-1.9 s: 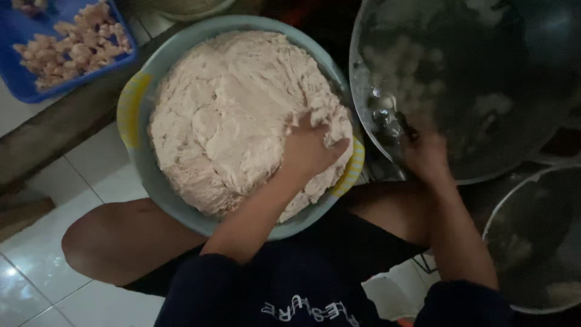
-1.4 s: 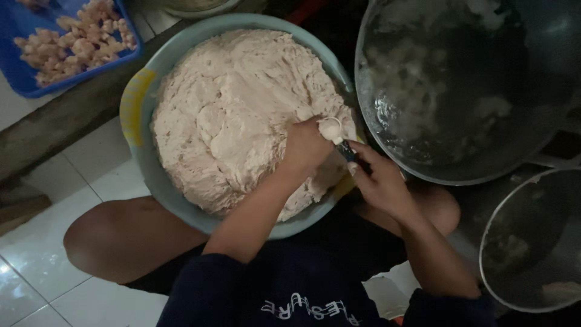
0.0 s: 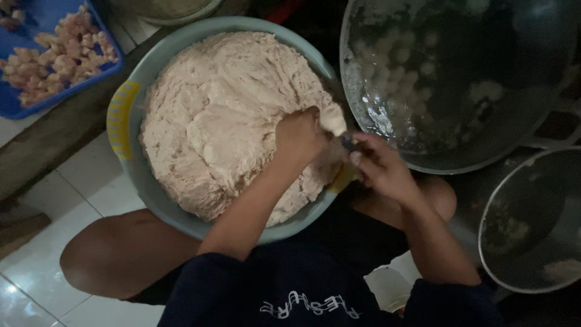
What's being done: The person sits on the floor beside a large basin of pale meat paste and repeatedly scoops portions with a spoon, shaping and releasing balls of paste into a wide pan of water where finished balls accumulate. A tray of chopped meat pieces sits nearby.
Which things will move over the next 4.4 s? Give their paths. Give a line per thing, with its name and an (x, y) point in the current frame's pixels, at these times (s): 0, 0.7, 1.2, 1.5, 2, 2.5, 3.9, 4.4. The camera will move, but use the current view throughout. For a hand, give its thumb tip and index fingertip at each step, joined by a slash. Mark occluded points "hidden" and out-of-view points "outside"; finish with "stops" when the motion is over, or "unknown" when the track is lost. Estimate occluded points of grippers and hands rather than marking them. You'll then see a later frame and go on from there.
small white spoon with black handle: (343, 135) (347, 145) (387, 110) (395, 108) (347, 139) (361, 134) (356, 132) (399, 99)
left hand: (329, 129)/(317, 121) (332, 132)/(323, 121) (340, 140)/(320, 127) (335, 130)/(327, 122) (336, 134)/(324, 127) (333, 135)/(317, 122) (314, 132)/(284, 111) (325, 122)/(315, 129)
right hand: (357, 157)/(354, 136) (358, 167)/(355, 139) (387, 137)/(396, 106) (395, 133)/(402, 113) (363, 160)/(359, 142) (374, 157)/(375, 134) (366, 150)/(361, 129) (400, 123)/(405, 102)

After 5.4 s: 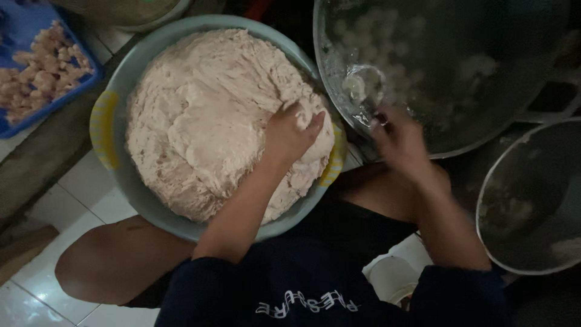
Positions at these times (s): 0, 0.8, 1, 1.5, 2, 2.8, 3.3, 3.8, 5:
small white spoon with black handle: (367, 104) (369, 83) (379, 81) (328, 135) (355, 108) (376, 90) (338, 126) (352, 105) (372, 96)
left hand: (322, 116)/(308, 107) (321, 123)/(310, 118) (315, 109)/(305, 110) (316, 126)/(305, 114) (314, 118)/(302, 111) (268, 52)/(213, 30) (319, 116)/(305, 109) (320, 117)/(299, 105) (320, 122)/(305, 111)
right hand: (374, 125)/(373, 109) (380, 105)/(383, 85) (382, 104)/(391, 87) (347, 159)/(338, 139) (368, 131)/(368, 113) (381, 113)/(382, 91) (354, 149)/(352, 123) (359, 130)/(358, 104) (377, 120)/(379, 99)

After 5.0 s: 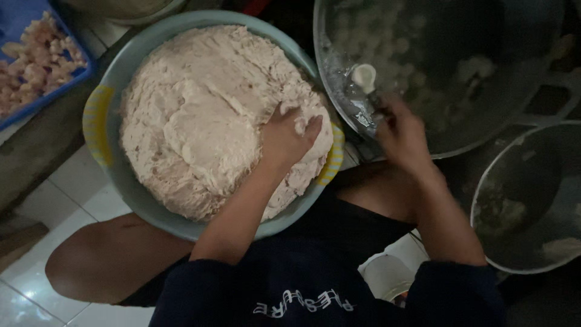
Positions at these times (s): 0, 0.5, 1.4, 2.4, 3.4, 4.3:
small white spoon with black handle: (373, 94) (325, 137) (331, 134) (325, 140) (323, 137) (333, 126)
left hand: (321, 119)/(306, 108) (312, 123)/(293, 110) (317, 123)/(307, 111) (315, 124)/(306, 114) (311, 123)/(295, 112) (312, 118)/(297, 108)
right hand: (378, 118)/(380, 97) (339, 156)/(332, 133) (344, 155)/(340, 129) (338, 156)/(330, 131) (340, 154)/(330, 133) (348, 145)/(346, 124)

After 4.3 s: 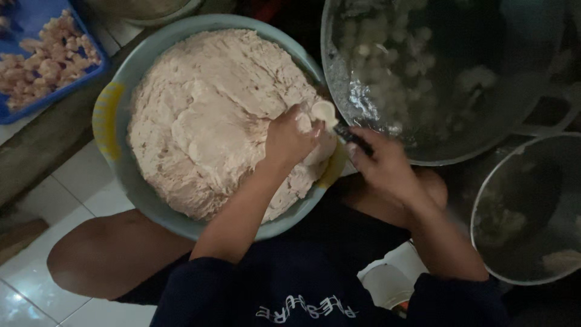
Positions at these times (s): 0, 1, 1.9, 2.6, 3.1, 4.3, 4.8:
small white spoon with black handle: (340, 128) (342, 133) (342, 132) (376, 93) (336, 133) (329, 129) (384, 90)
left hand: (318, 120)/(304, 110) (326, 123)/(313, 114) (326, 121)/(312, 115) (330, 140)/(314, 122) (322, 127)/(310, 117) (318, 117)/(300, 102) (298, 39)/(238, 11)
right hand: (355, 147)/(353, 127) (354, 155)/(349, 125) (355, 152)/(352, 126) (384, 115)/(390, 90) (351, 153)/(347, 130) (343, 146)/(339, 128) (392, 107)/(396, 94)

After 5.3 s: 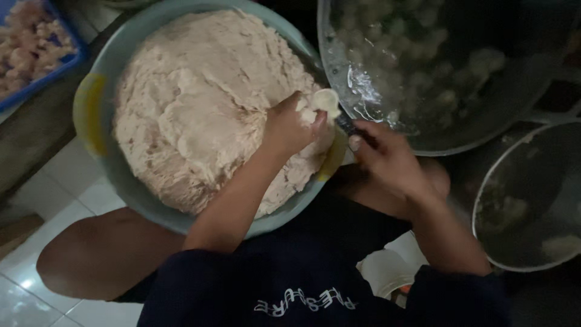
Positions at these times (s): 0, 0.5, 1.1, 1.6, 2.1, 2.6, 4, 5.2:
small white spoon with black handle: (340, 118) (358, 101) (333, 127) (375, 88) (326, 132) (264, 135) hidden (362, 90)
left hand: (322, 111)/(304, 94) (322, 109)/(304, 96) (317, 115)/(310, 102) (331, 125)/(306, 106) (312, 118)/(304, 110) (260, 120)/(249, 118) (240, 125)/(223, 117) (308, 93)/(293, 89)
right hand: (357, 143)/(352, 123) (367, 127)/(365, 103) (344, 148)/(338, 120) (383, 109)/(384, 85) (337, 154)/(328, 131) (301, 158)/(271, 104) unknown

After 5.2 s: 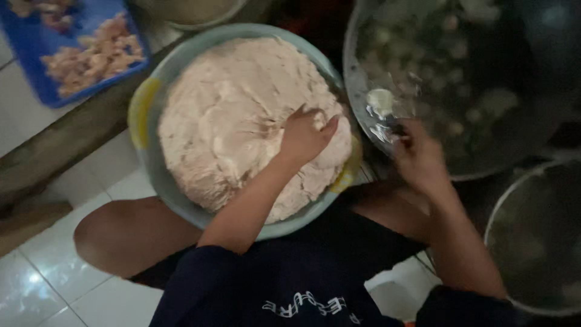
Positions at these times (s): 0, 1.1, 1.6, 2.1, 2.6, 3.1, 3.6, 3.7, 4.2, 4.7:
small white spoon with black handle: (392, 120) (402, 105) (344, 142) (390, 116) (402, 103) (354, 139) (363, 129) (386, 119) (401, 115) (398, 122)
left hand: (340, 117)/(326, 112) (334, 125)/(315, 119) (331, 130)/(329, 122) (325, 153)/(289, 118) (334, 125)/(310, 97) (333, 132)/(320, 122) (336, 128)/(322, 121) (334, 135)/(318, 120) (349, 172)/(323, 145) (334, 119)/(327, 120)
right hand: (395, 140)/(400, 119) (405, 129)/(410, 111) (353, 162)/(350, 141) (392, 130)/(397, 113) (405, 128)/(415, 117) (366, 160)/(365, 140) (372, 152)/(371, 132) (388, 141)/(391, 118) (406, 138)/(412, 118) (402, 145)/(408, 130)

